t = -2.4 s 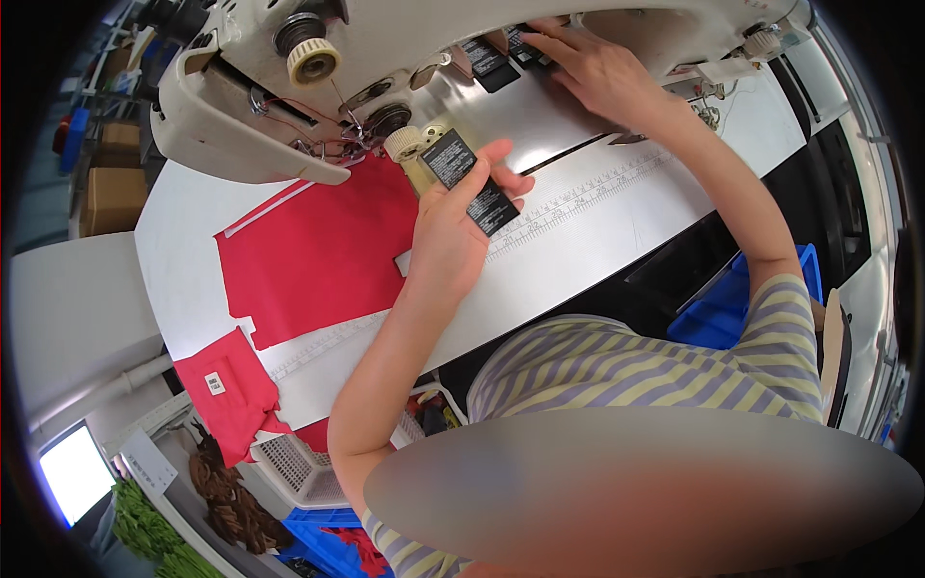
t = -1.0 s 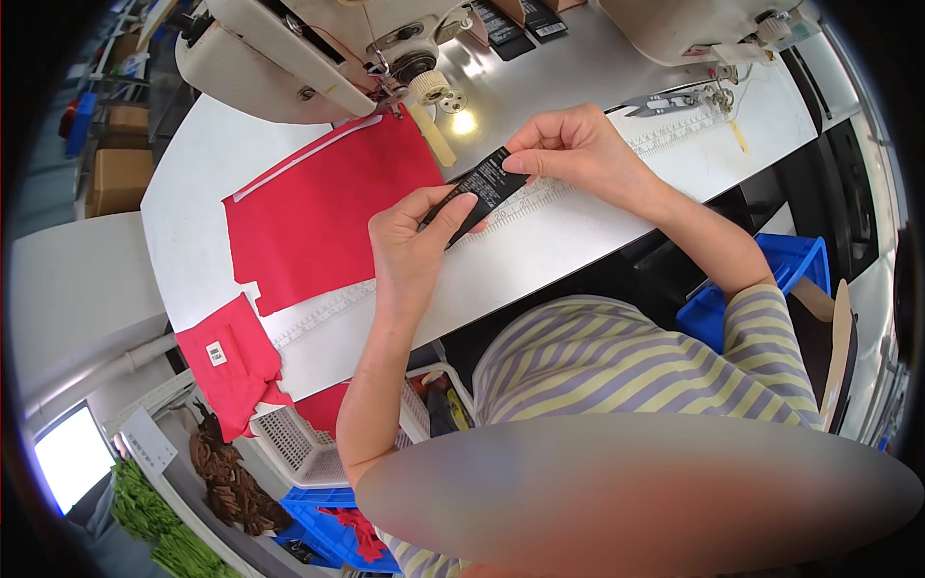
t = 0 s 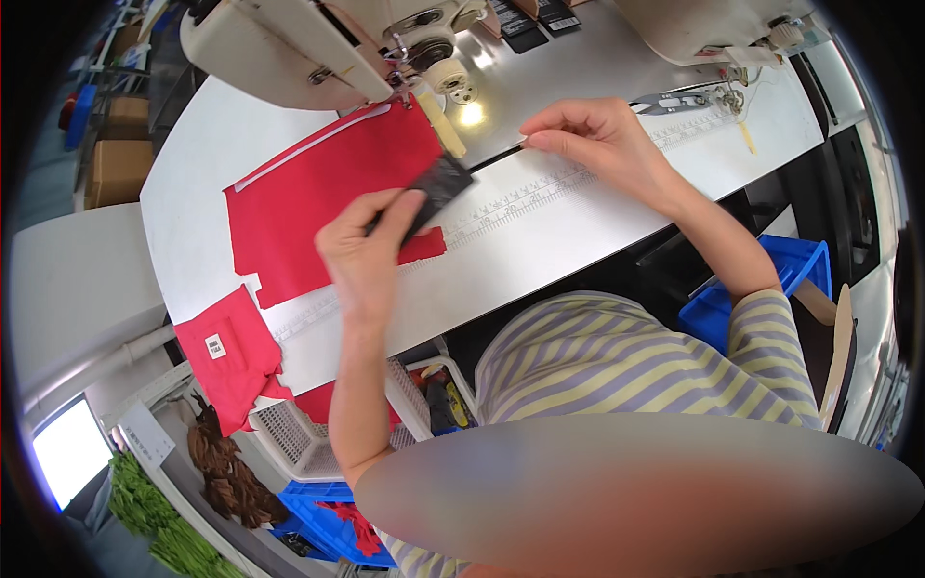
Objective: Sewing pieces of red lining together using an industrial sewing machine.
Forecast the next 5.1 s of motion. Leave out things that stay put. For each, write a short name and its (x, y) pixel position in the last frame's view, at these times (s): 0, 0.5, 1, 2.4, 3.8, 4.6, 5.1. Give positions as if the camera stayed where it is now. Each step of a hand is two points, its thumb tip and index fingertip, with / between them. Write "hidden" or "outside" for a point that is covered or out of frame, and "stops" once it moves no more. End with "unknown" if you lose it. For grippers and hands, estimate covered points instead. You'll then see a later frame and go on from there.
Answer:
red lining piece with white strip: (321, 191) (327, 196) (303, 211) (350, 207) (334, 192) (329, 191) (303, 182)
black printed care labels: (429, 194) (368, 216) (423, 171) (402, 155) hidden hidden hidden
left hand: (412, 195)/(413, 192) (355, 220)/(354, 216) (415, 175)/(409, 169) (394, 145)/(393, 151) (415, 207)/(419, 195) (422, 203)/(437, 184) (403, 166)/(415, 148)
right hand: (533, 141)/(525, 143) (462, 175)/(459, 164) (420, 149)/(417, 128) (479, 139)/(449, 128) (476, 146)/(446, 141) (480, 148)/(449, 136) (479, 150)/(448, 146)

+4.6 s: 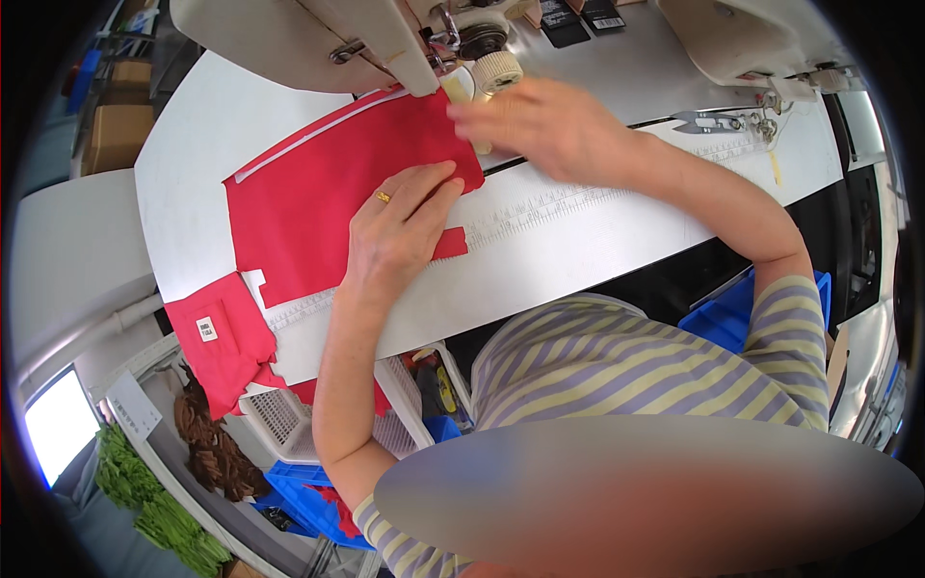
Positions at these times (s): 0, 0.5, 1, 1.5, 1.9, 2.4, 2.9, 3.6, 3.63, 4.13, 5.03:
red lining piece with white strip: (340, 181) (312, 169) (286, 153) (339, 169) (412, 245) (421, 257) (424, 243) (416, 229) (417, 232) (424, 240) (394, 196)
left hand: (437, 195)/(455, 178) (419, 153)/(435, 136) (400, 114)/(421, 93) (326, 166)/(319, 138) (409, 229)/(396, 197) (437, 167)/(443, 139) (435, 140)/(436, 114) (470, 288)/(477, 257) (472, 300)/(480, 271) (506, 323)/(518, 309) (482, 277)/(489, 257)
right hand: (504, 142)/(472, 127) (503, 145)/(470, 137) (499, 115)/(468, 96) (497, 113)/(474, 94) (510, 129)/(488, 110) (503, 160)/(469, 143) (492, 139)/(460, 120) (557, 332)/(549, 321) (549, 325)/(541, 316) (544, 326)/(537, 335) (546, 280)/(528, 267)

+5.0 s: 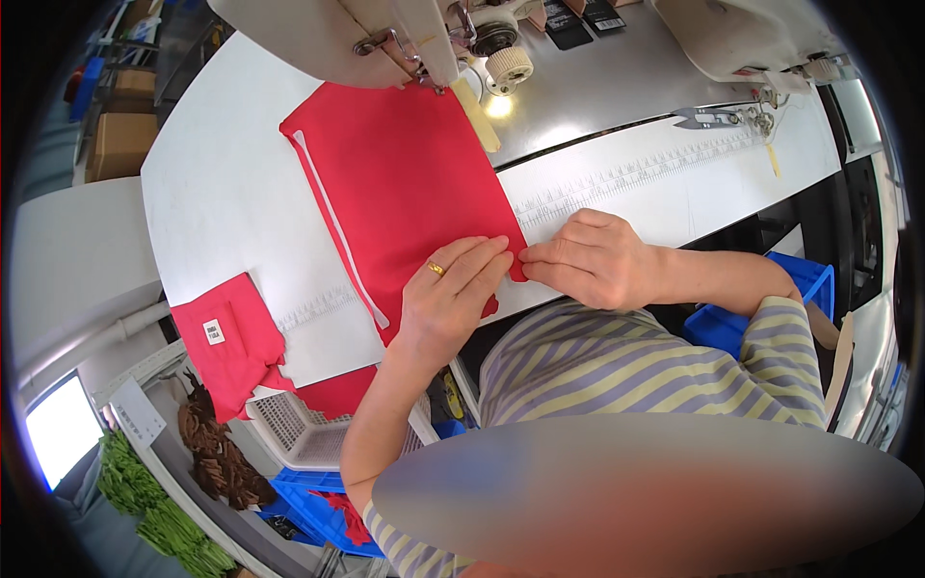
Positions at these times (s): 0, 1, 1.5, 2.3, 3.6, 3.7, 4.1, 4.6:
red lining piece with white strip: (405, 195) (359, 135) (319, 128) (376, 208) (385, 236) (385, 237) (394, 235) (393, 232)
left hand: (492, 275)/(499, 254) (442, 174)/(454, 146) (406, 112)/(427, 91) (389, 217)/(372, 219) (440, 154)/(434, 155) (441, 156)/(434, 155) (440, 148)/(433, 142) (440, 148)/(435, 143)
right hand: (556, 276)/(537, 263) (502, 159)/(486, 146) (503, 119)/(476, 100) (496, 244)/(479, 211) (497, 217)/(478, 184) (497, 218)/(479, 184) (497, 215)/(480, 173) (493, 210)/(477, 171)

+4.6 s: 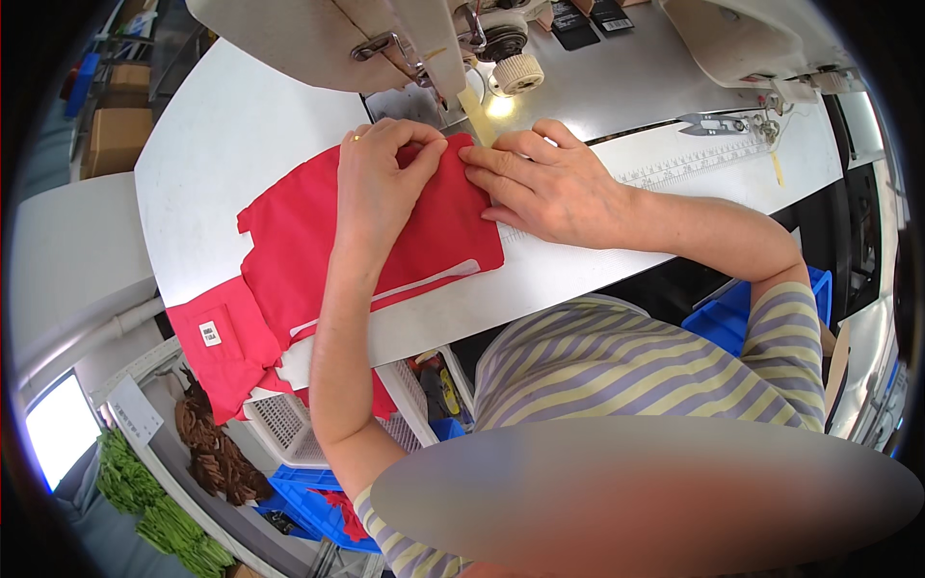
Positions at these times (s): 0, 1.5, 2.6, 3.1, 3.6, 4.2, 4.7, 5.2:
red lining piece with white strip: (390, 236) (353, 174) (352, 183) (345, 191) (348, 190) (343, 174) (307, 166) (300, 164)
left hand: (439, 149)/(434, 144) (426, 183)/(423, 167) (452, 223)/(465, 210) (457, 207)/(464, 198) (451, 225)/(472, 211) (453, 192)/(469, 176) (437, 137)/(449, 121) (428, 124)/(441, 106)
right hand: (493, 213)/(478, 174) (540, 182)/(508, 157) (486, 208)/(479, 222) (488, 190)/(484, 213) (519, 154)/(501, 143) (501, 135)/(472, 115) (499, 136)/(471, 112) (494, 119)/(464, 107)

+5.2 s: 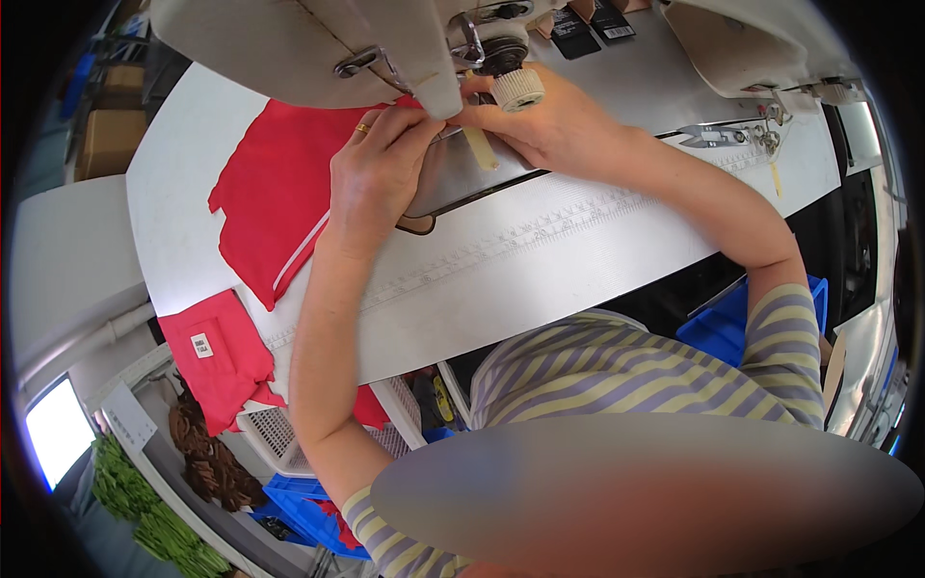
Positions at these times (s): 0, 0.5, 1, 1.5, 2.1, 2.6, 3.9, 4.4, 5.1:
red lining piece with white strip: (289, 176) (278, 174) (276, 170) (271, 173) (351, 265) (415, 273) (424, 272) (430, 282) (399, 283)
left hand: (421, 134)/(434, 116) (406, 129)/(428, 109) (403, 117)/(422, 99) (397, 132)/(416, 120) (412, 293)/(367, 226) unknown
right hand: (489, 130)/(458, 118) (487, 119)/(459, 106) (483, 110)/(465, 92) (486, 119)/(468, 99) (484, 171)/(477, 144) (478, 203)/(498, 207) (531, 215)/(506, 191) (510, 246)/(481, 239) (496, 279)/(480, 268)

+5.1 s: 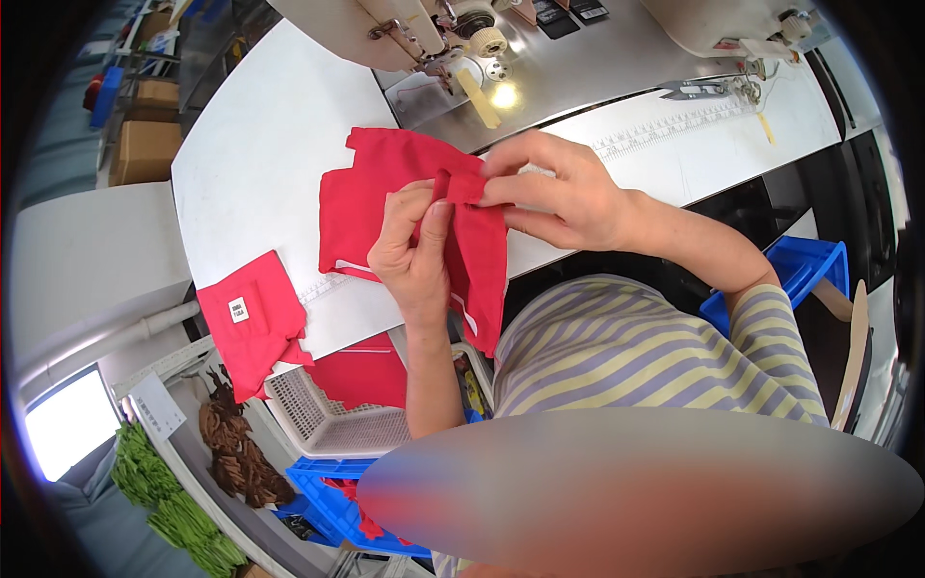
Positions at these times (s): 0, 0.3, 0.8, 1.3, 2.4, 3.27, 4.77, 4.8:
red lining piece with white strip: (419, 217) (414, 212) (428, 238) (432, 239) (428, 238) (329, 229) (393, 170) (393, 170)
left hand: (447, 202)/(444, 195) (449, 199)/(444, 194) (440, 200)/(429, 191) (438, 202)/(432, 195) (416, 208)/(414, 201) (357, 166)/(357, 163) (439, 94)/(431, 84) (439, 94)/(430, 84)
right hand: (503, 215)/(485, 195) (500, 216)/(489, 200) (519, 210)/(479, 196) (512, 211)/(514, 202) (520, 198)/(518, 197) (422, 240)/(419, 232) (494, 155)/(491, 145) (493, 155)/(490, 144)

